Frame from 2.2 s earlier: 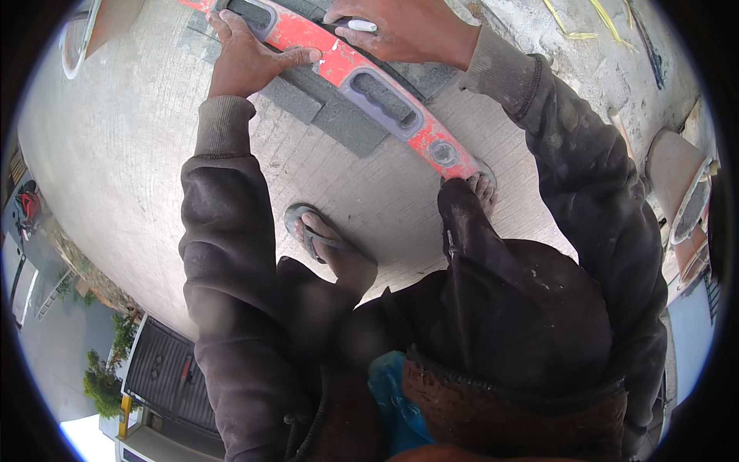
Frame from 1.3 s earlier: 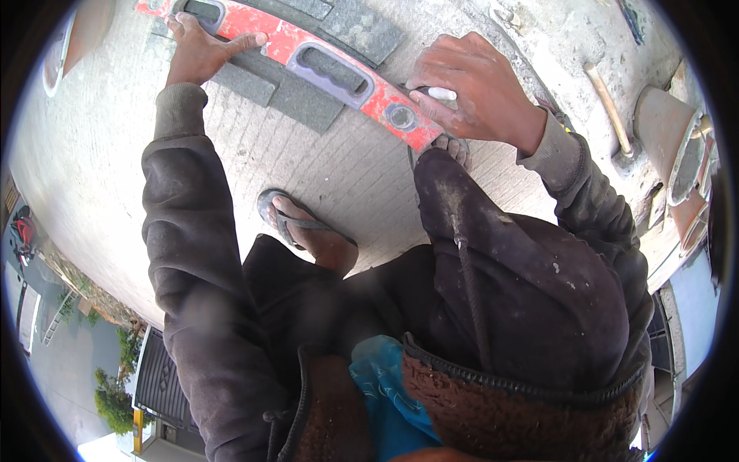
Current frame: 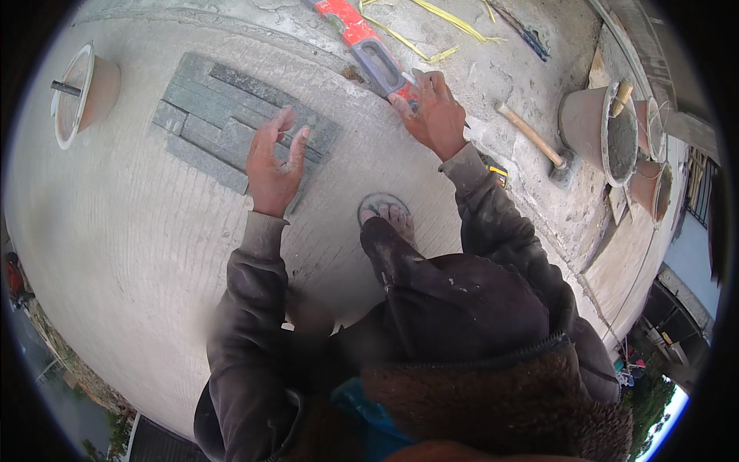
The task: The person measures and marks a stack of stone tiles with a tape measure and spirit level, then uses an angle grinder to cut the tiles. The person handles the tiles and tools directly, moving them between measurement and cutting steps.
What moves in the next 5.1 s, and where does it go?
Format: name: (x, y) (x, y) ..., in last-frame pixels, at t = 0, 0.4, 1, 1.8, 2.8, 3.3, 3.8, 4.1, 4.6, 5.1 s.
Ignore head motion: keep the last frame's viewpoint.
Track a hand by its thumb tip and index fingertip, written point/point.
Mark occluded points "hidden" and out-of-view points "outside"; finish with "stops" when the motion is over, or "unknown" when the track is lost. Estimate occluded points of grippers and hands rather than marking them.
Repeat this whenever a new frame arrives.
red spirit level: (344, 20) (351, 35) stops
black and white marker pen: (411, 80) (368, 156) (428, 92) (375, 104) (444, 42) (444, 42) (444, 42) (444, 42) (444, 42) hidden
grey stacked stone tile panel: (239, 127) (239, 127) (239, 127) (239, 127) (227, 131) (193, 139) (253, 459) outside outside (380, 448)
left hand: (310, 135)/(293, 109) (343, 164)/(346, 151) (328, 150)/(325, 137) (333, 140)/(326, 127) (236, 169)/(245, 178) (183, 165)/(209, 171) outside/(239, 438) outside outside/(121, 460) outside
right hand: (397, 103)/(411, 79) (363, 160)/(360, 149) (435, 79)/(432, 69) (394, 78)/(393, 74) (298, 128)/(315, 98) (228, 114)/(268, 95) outside/(359, 429) outside unknown

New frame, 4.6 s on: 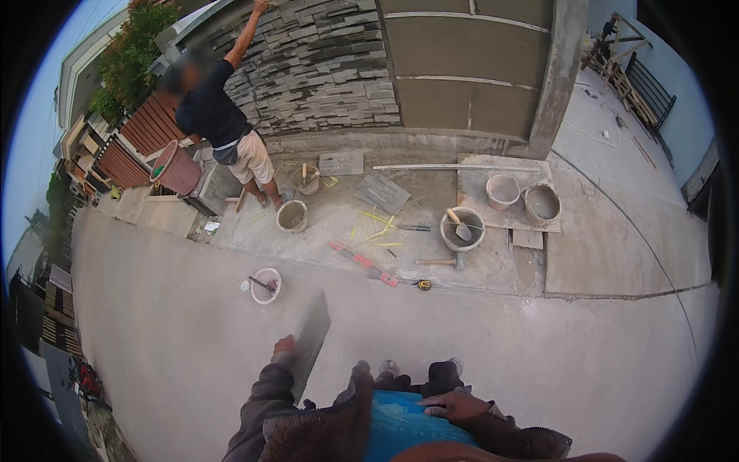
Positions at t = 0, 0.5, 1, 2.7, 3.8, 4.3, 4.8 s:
grey stacked stone tile panel: (311, 341) (398, 364) (513, 311) (659, 165) (655, 117) (674, 133) (672, 135)
left hand: (301, 354)/(291, 344) (373, 390)/(359, 376) (498, 338)/(481, 324) (659, 169)/(653, 165) (652, 114)/(650, 110) (669, 127)/(671, 128) (670, 133)/(670, 137)
right hand: (427, 413)/(421, 406) (560, 422)/(552, 418) (650, 341)/(644, 343) (693, 176)/(692, 176) (675, 131)/(674, 130) (671, 120)/(671, 120) (655, 121)/(655, 122)

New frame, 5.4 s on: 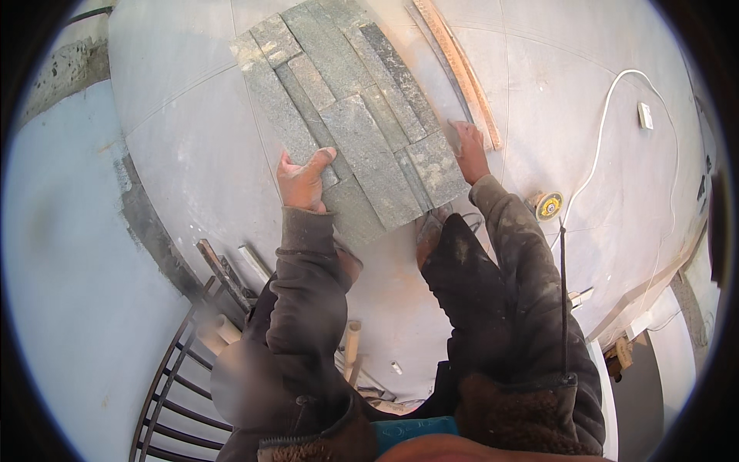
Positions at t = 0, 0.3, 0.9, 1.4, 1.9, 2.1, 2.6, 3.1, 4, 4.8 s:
grey stacked stone tile panel: (350, 118) (346, 101) (347, 107) (350, 98) (358, 94) stops
thin orange-brown strip: (450, 67) (450, 67) (450, 67) (450, 67) (450, 67) (450, 67) (445, 52) (440, 54) (432, 51) (445, 39)
thin orange-brown strip: (464, 67) (464, 67) (464, 67) (464, 67) (467, 54) (465, 53) (464, 51) (450, 54) (449, 48) (455, 39)
left hand: (326, 148)/(301, 140) (338, 146)/(308, 132) (334, 147)/(314, 130) (336, 134)/(316, 118) (333, 124)/(315, 107) (329, 124)/(313, 108) (323, 123)/(312, 111) (326, 124)/(314, 110) (323, 120)/(313, 113) (325, 106)/(290, 111)
right hand: (447, 141)/(457, 117) (421, 122)/(440, 110) (409, 121)/(429, 114) (410, 114)/(440, 102) (460, 109)/(494, 90) (459, 107)/(497, 88) (470, 103)/(481, 88) (464, 98)/(474, 88) (444, 93)/(466, 71) (453, 75)/(473, 62)

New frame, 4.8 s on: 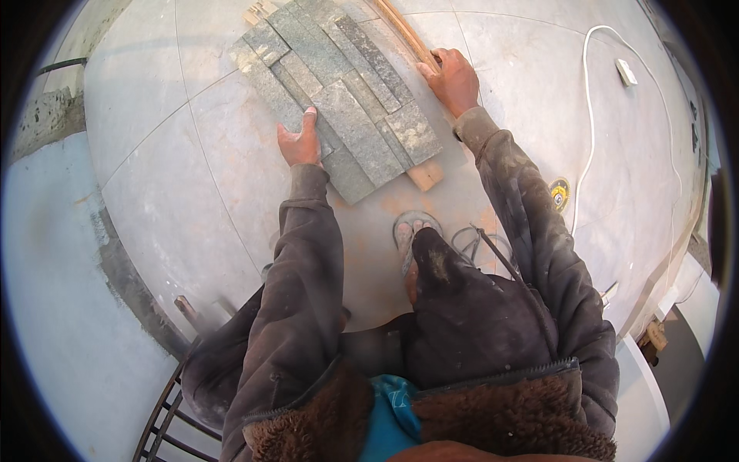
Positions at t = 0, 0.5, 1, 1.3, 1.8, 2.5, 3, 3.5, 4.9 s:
grey stacked stone tile panel: (337, 97) (339, 93) (347, 85) (345, 90) (341, 90) stops
thin orange-brown strip: (406, 37) (415, 55) (408, 49) (411, 53) (410, 62) (385, 42) hidden hidden hidden
thin orange-brown strip: (415, 35) (424, 53) (415, 47) (418, 51) (417, 62) (394, 48) (389, 40) (396, 52) (380, 37)
right hand: (418, 66)/(434, 53) (389, 96)/(410, 89) (422, 87)/(442, 69) (425, 100)/(440, 76) (437, 114)/(438, 89) (400, 83)/(413, 68) (388, 45)/(394, 34) (386, 46)/(396, 31) (375, 40)/(382, 29)

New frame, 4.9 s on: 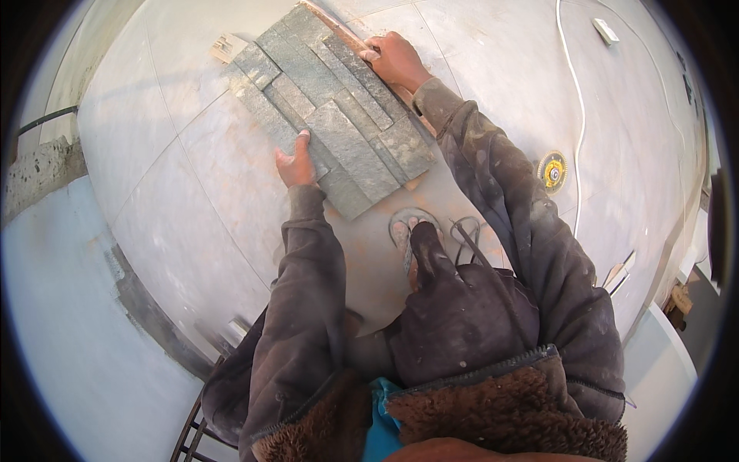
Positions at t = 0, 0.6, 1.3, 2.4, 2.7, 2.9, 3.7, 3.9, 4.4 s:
grey stacked stone tile panel: (330, 111) (328, 111) (333, 117) (330, 120) (330, 120) (330, 120) (330, 120) (321, 120) (324, 130)
teal angle grinder: (551, 174) (551, 174) (551, 174) (537, 190) (533, 171) (527, 166) (411, 59) (321, 53) (263, 60)
left hand: (301, 132)/(282, 143) (304, 130)/(287, 140) (309, 125)/(280, 133) (490, 252)/(475, 202) (500, 245)/(477, 194) (488, 232)/(458, 203) (343, 137)/(320, 141) (282, 114)/(263, 132) (281, 111)/(274, 130)
right hand: (360, 55)/(366, 43) (357, 109)/(380, 75) (373, 103)/(396, 72) (513, 219)/(515, 194) (509, 196)/(504, 166) (502, 182)/(499, 154) (388, 104)/(405, 73) (319, 97)/(343, 57) (280, 99)/(297, 74)

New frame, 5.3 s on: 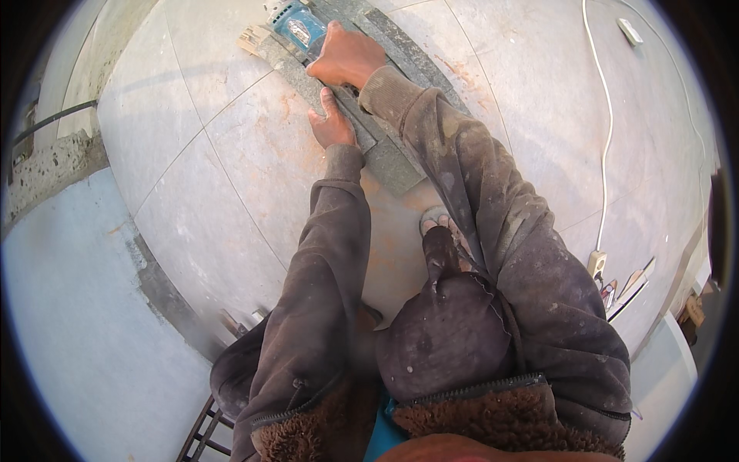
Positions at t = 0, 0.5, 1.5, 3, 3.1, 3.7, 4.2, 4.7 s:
right hand: (315, 68)/(337, 42) (315, 68)/(336, 40) (315, 67)/(338, 39) (327, 73)/(340, 49) (326, 72)/(339, 48) (324, 65)/(335, 45) (332, 69)/(344, 48) (332, 72)/(345, 49)

